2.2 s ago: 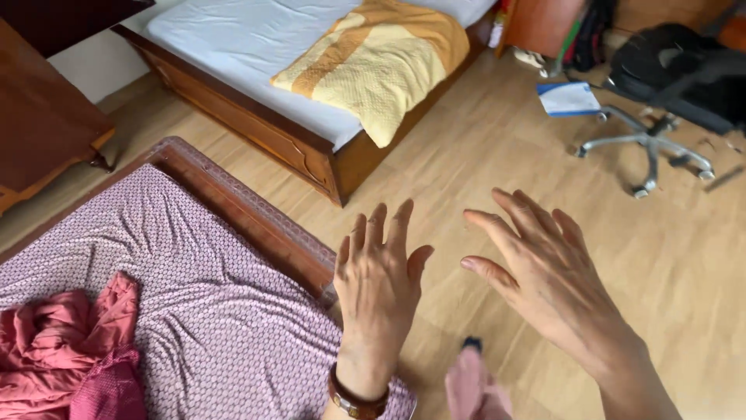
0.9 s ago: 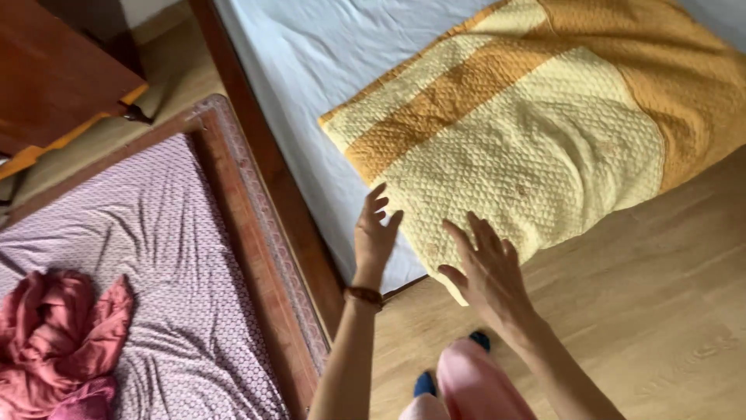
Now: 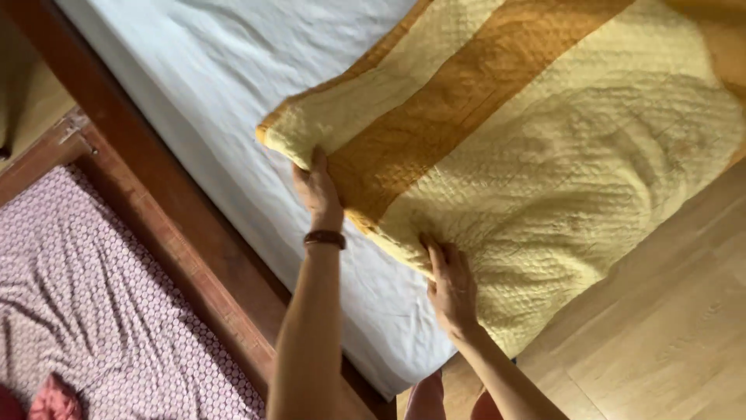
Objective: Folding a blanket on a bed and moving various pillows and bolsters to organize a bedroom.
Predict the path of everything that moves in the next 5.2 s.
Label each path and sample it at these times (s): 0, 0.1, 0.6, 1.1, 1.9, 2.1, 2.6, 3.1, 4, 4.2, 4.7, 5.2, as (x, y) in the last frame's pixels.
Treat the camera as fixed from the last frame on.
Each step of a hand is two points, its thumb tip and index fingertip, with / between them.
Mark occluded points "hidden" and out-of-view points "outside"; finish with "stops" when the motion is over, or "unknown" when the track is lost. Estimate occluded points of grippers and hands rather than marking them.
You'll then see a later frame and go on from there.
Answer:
yellow and orange quilted blanket: (536, 140) (530, 145) (488, 151) (471, 157) (459, 126) (450, 114) (446, 103) (458, 97) outside outside (438, 104) (447, 104)
left hand: (317, 148)/(310, 138) (289, 116)/(279, 103) (339, 224)/(293, 228) (407, 323)/(389, 310) (329, 273)/(305, 272) (354, 261)/(325, 263) (384, 250)/(346, 253) (387, 248)/(360, 264) (138, 79)/(124, 81) (306, 259)/(294, 245) (381, 322)/(364, 328) (401, 281)/(372, 281)
right hand: (435, 277)/(425, 234) (418, 273)/(403, 232) (422, 282)/(435, 246) (489, 283)/(482, 288) (587, 113)/(657, 96) (537, 154)/(551, 110) (574, 41)/(622, 2) (493, 54)/(496, 8) outside outside (683, 57)/(678, 40) (425, 222)/(417, 213)

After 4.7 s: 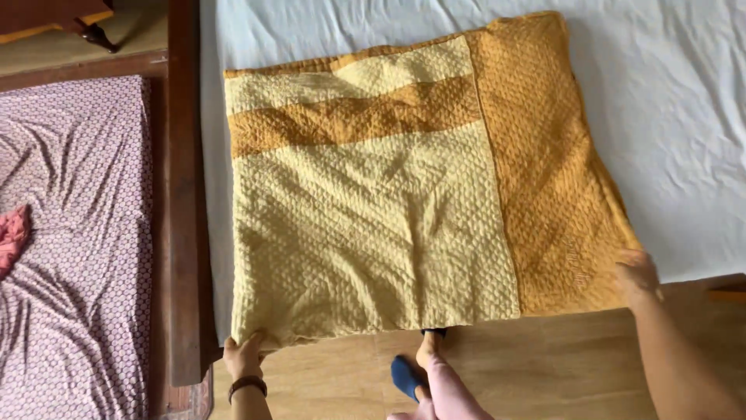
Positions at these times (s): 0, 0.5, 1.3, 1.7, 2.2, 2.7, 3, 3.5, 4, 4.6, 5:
yellow and orange quilted blanket: (420, 192) (427, 197) (444, 202) (443, 192) (462, 192) (462, 193) (473, 197) stops
left hand: (263, 329)/(248, 325) (290, 301)/(272, 290) (312, 273)/(295, 266) (447, 255)/(421, 236) (445, 294)/(401, 292) (453, 323)/(413, 300) (484, 280)/(462, 233) (493, 269)/(480, 212) (463, 215)/(446, 156) (458, 216)/(438, 162) (460, 213)/(439, 157)
right hand: (615, 264)/(619, 249) (340, 270)/(343, 261) (351, 228)/(373, 216) (569, 193)/(572, 192) (599, 278)/(625, 266) (648, 284)/(656, 273) (538, 222)/(542, 200) (578, 215)/(604, 193) (547, 128)/(567, 111) (461, 100)/(467, 75) (487, 109)/(498, 89)

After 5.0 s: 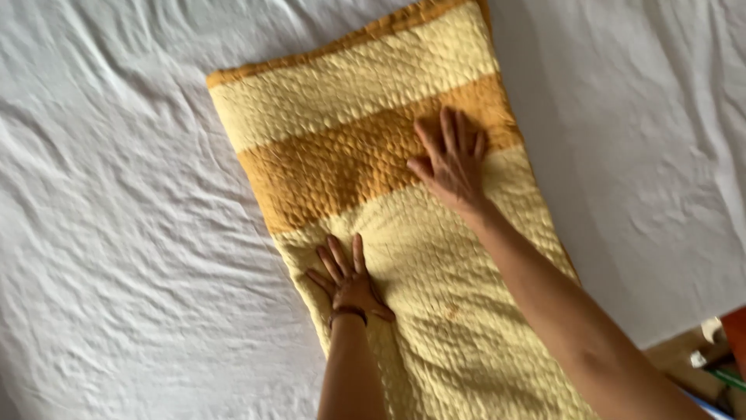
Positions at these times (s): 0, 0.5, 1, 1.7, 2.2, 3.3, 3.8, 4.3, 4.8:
yellow and orange quilted blanket: (402, 228) (402, 228) (411, 216) (417, 231) (435, 266) (412, 264) (413, 270) (420, 289) (452, 304)
left hand: (395, 323)/(353, 235) (419, 342)/(377, 308) outside outside outside outside outside outside outside
right hand: (409, 163)/(421, 121) (526, 362)/(541, 308) (616, 382)/(631, 343) (621, 382)/(609, 359) outside/(663, 383) outside/(635, 377) (609, 416)/(616, 368) outside outside

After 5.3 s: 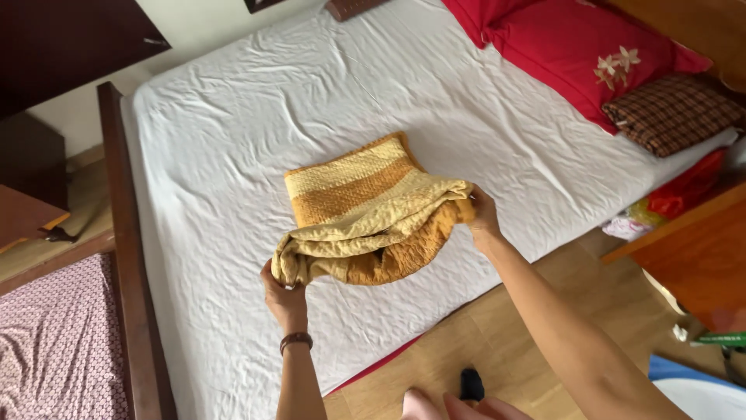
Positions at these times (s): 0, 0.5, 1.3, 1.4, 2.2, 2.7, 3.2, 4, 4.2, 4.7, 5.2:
yellow and orange quilted blanket: (367, 216) (379, 205) (465, 277) (474, 282) (399, 235) (391, 238) (391, 238) (403, 273) (403, 274) (403, 278) (400, 282)
left hand: (306, 271)/(276, 257) (277, 241)/(262, 235) (315, 331)/(302, 327) (309, 334)/(293, 327) (225, 173)/(215, 176) (384, 284)/(374, 266) (368, 361)/(323, 358) (354, 382)/(346, 383) (364, 403)/(339, 414) (443, 400)/(408, 369) (460, 352)/(454, 338)
right hand: (447, 206)/(450, 188) (464, 188)/(472, 168) (606, 228)/(609, 211) (639, 217)/(638, 201) (476, 83)/(486, 67) (421, 280)/(409, 265) (505, 277)/(524, 262) (511, 317)/(522, 329) (512, 333)/(520, 339) (514, 346)/(510, 342) (519, 357)/(512, 344)

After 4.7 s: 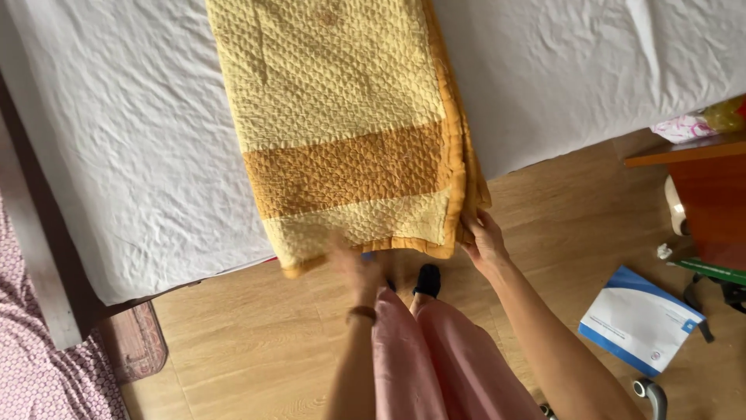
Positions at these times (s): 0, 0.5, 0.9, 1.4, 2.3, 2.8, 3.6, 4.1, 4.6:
yellow and orange quilted blanket: (350, 117) (339, 121) (336, 109) (337, 98) (318, 92) (326, 82) (323, 76) (262, 74) (265, 71)
left hand: (372, 256)/(337, 224) (397, 215)/(394, 199) (388, 227)/(394, 221) (288, 235)/(293, 230) (360, 218)/(347, 209) (364, 165)/(340, 137) (310, 140)/(283, 103) (345, 148)/(309, 116) (264, 145)/(209, 109)
right hand: (464, 211)/(462, 205) (465, 225)/(462, 210) (440, 169)/(443, 165) (456, 160)/(463, 160) (422, 181)/(450, 165) (458, 179)/(462, 170) (449, 166)/(476, 141) (360, 170)/(343, 102) (313, 91)/(295, 46)

